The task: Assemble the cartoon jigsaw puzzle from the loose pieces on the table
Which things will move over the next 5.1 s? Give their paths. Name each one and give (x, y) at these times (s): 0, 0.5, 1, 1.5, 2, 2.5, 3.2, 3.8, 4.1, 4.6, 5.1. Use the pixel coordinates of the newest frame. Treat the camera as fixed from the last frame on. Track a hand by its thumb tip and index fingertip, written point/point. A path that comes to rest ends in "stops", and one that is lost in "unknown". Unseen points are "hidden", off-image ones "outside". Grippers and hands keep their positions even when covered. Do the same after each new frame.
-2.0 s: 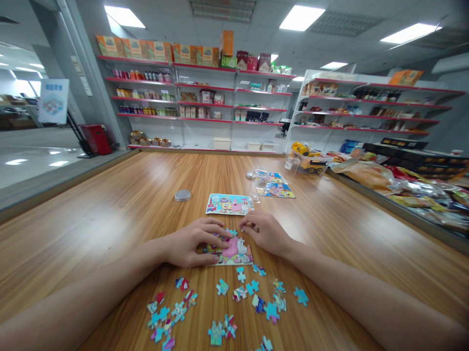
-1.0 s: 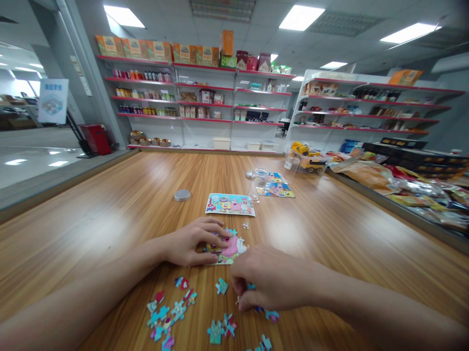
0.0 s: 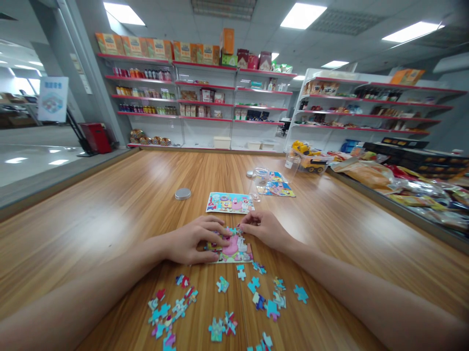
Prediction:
white cartoon puzzle piece: (240, 230) (240, 230) (240, 230) (245, 237) (245, 238) (244, 239) stops
right hand: (240, 227)/(242, 228) (240, 227)/(242, 230) (241, 226)/(243, 229) (245, 234)/(251, 238) (246, 236)/(250, 239) (245, 237)/(249, 240) (246, 227)/(252, 230) (246, 224)/(247, 224) (246, 226)/(248, 225) (244, 225)/(246, 226) (244, 228)/(242, 229)

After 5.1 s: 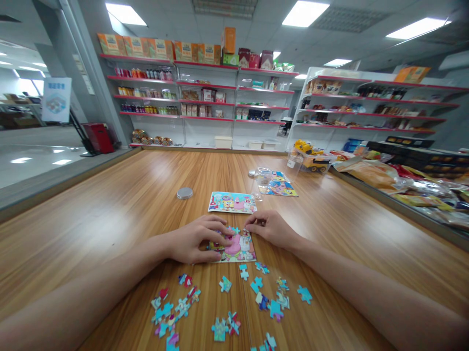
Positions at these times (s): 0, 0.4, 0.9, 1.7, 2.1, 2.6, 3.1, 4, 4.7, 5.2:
small pink and white puzzle piece: (246, 231) (247, 232) hidden hidden hidden (253, 234) (255, 237) stops
left hand: (220, 261)/(236, 247) (219, 261)/(236, 246) (219, 260)/(234, 248) (200, 197)/(202, 202) (219, 250)/(222, 248) (218, 250)/(221, 251) (216, 232)/(220, 235) (199, 197)/(215, 206) (203, 203)/(210, 227) (206, 206)/(212, 229)
right hand: (246, 227)/(244, 229) (247, 228)/(245, 229) (245, 246)/(239, 245) (255, 206)/(259, 210) (246, 257)/(238, 248) (256, 237)/(258, 239) (255, 226)/(257, 232) (252, 221)/(254, 229) (252, 222)/(255, 230) (244, 246)/(238, 244)

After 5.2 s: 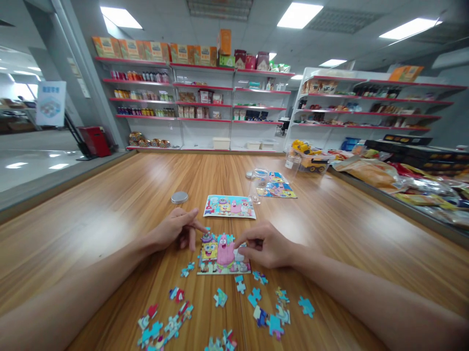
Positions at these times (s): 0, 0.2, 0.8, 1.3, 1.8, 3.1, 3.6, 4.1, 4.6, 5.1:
small pink and white puzzle piece: (252, 244) (252, 244) (254, 243) (247, 239) (239, 241) stops
left hand: (199, 212)/(207, 237) (202, 220)/(210, 199) (208, 233)/(213, 230) (218, 260)/(231, 252) (219, 261)/(234, 252) (215, 263)/(244, 255) (216, 259)/(237, 253) (217, 253)/(227, 256) stops
right hand: (240, 255)/(234, 253) (251, 217)/(246, 205) (250, 239)/(249, 236) (249, 241)/(248, 235) (240, 237)/(250, 243) (247, 243)/(253, 251) (249, 236)/(240, 231) (245, 246)/(249, 250) (251, 304)/(226, 297) outside

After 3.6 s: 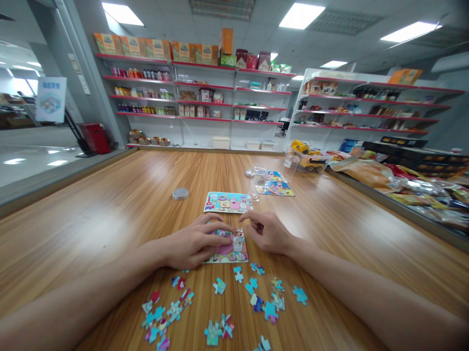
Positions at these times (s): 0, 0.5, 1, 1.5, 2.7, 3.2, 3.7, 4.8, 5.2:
left hand: (216, 250)/(236, 245) (217, 245)/(226, 248) stops
right hand: (248, 230)/(239, 225) (244, 239)/(248, 243) (249, 285)/(227, 277) (261, 327)/outside (253, 229)/(256, 236) (253, 229)/(256, 236) (253, 230)/(255, 237) (250, 234)/(241, 238) (250, 234)/(241, 239)

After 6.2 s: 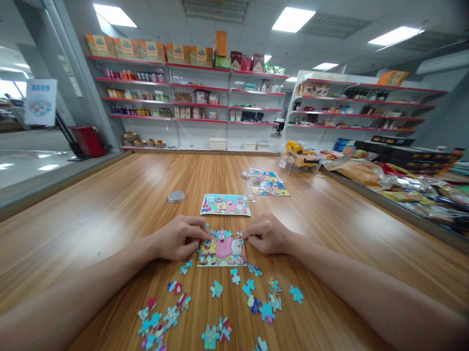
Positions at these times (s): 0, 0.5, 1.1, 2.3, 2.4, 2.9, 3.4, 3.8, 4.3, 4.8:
left hand: (199, 241)/(217, 242) (198, 241)/(216, 243) (196, 215)/(198, 218) (168, 294)/(144, 285) (173, 292)/(145, 288) (148, 317)/(136, 304) (152, 326)/(135, 314) (152, 330)/(137, 318) (180, 305)/(143, 303) (187, 320)/(211, 294)
right hand: (251, 235)/(245, 243) (253, 237)/(249, 245) (252, 242)/(254, 246) (252, 237)/(236, 237) stops

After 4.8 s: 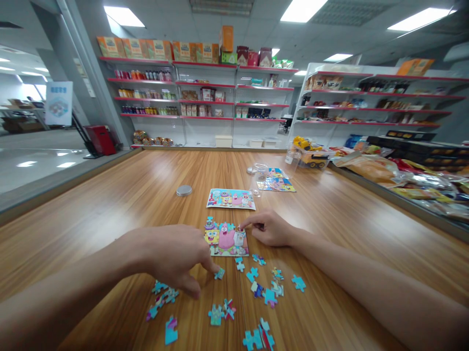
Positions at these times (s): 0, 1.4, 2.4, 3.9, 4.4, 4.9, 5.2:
plain teal edge puzzle piece: (252, 339) (248, 338) (244, 333) stops
left hand: (195, 298)/(217, 278) (223, 334)/outside (216, 231)/(230, 235) (199, 217)/(206, 221) (191, 228)/(195, 230) (189, 252)/(194, 241) (191, 253)/(194, 241)
right hand: (255, 229)/(241, 230) (255, 230)/(240, 230) (272, 266)/(280, 255) (265, 259)/(278, 258) stops

